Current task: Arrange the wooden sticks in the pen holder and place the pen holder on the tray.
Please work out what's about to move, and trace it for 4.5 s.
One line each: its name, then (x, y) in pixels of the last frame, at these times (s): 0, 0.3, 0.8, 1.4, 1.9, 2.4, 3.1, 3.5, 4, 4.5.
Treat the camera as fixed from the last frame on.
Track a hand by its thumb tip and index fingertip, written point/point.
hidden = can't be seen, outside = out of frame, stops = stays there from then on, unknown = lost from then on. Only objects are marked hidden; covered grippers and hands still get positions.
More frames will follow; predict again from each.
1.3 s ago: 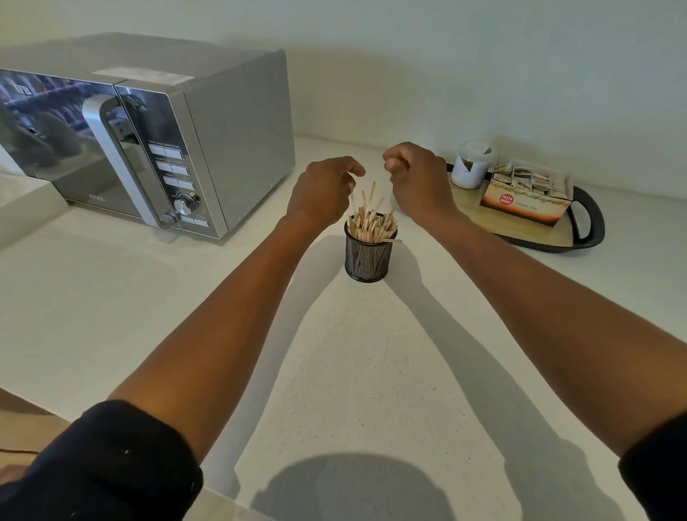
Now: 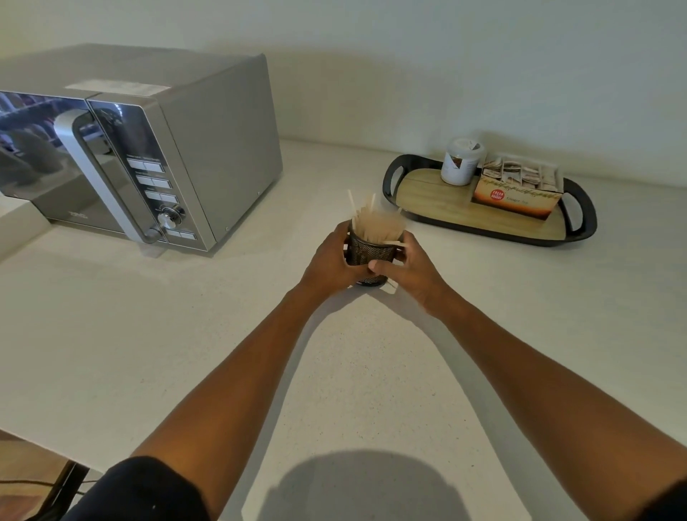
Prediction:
black mesh pen holder: (371, 258) (406, 257) (439, 253) (440, 258) (440, 259) (441, 259) (431, 257) (428, 266) (429, 261) (439, 252)
bunch of wooden sticks: (377, 224) (410, 226) (445, 222) (451, 230) (448, 232) (457, 233) (434, 229) (425, 239) (441, 230) (443, 223)
left hand: (385, 265)/(365, 224) (411, 275)/(395, 225) (423, 262)/(421, 215) (458, 253)/(444, 221) (446, 207)/(439, 211) (452, 221)/(446, 208) (442, 262)/(411, 196) (445, 250)/(424, 202) (444, 230)/(415, 185) (441, 255)/(427, 216)
right hand: (368, 264)/(384, 232) (387, 256)/(416, 221) (419, 250)/(454, 215) (421, 252)/(453, 224) (415, 254)/(451, 219) (415, 252)/(449, 218) (416, 252)/(448, 219) (406, 265)/(438, 229) (416, 250)/(450, 219) (418, 249)/(451, 220)

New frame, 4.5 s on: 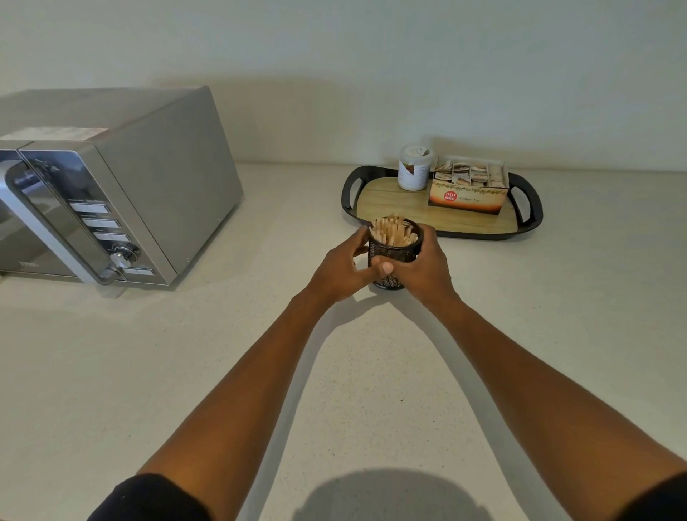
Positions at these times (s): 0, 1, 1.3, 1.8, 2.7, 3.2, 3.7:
black mesh pen holder: (393, 259) (399, 257) (396, 254) (398, 216) (391, 198) stops
bunch of wooden sticks: (393, 231) (393, 235) (389, 231) (392, 193) (387, 177) stops
left hand: (394, 262)/(379, 225) (402, 279)/(382, 233) (403, 269)/(383, 228) (398, 230)/(387, 198) (380, 206)/(375, 190) (439, 231)/(434, 216) (432, 234)/(431, 208)
right hand: (373, 259)/(402, 227) (378, 260)/(413, 224) (379, 255)/(407, 223) (386, 220)/(405, 193) (391, 202)/(403, 185) (443, 235)/(448, 219) (436, 231)/(450, 210)

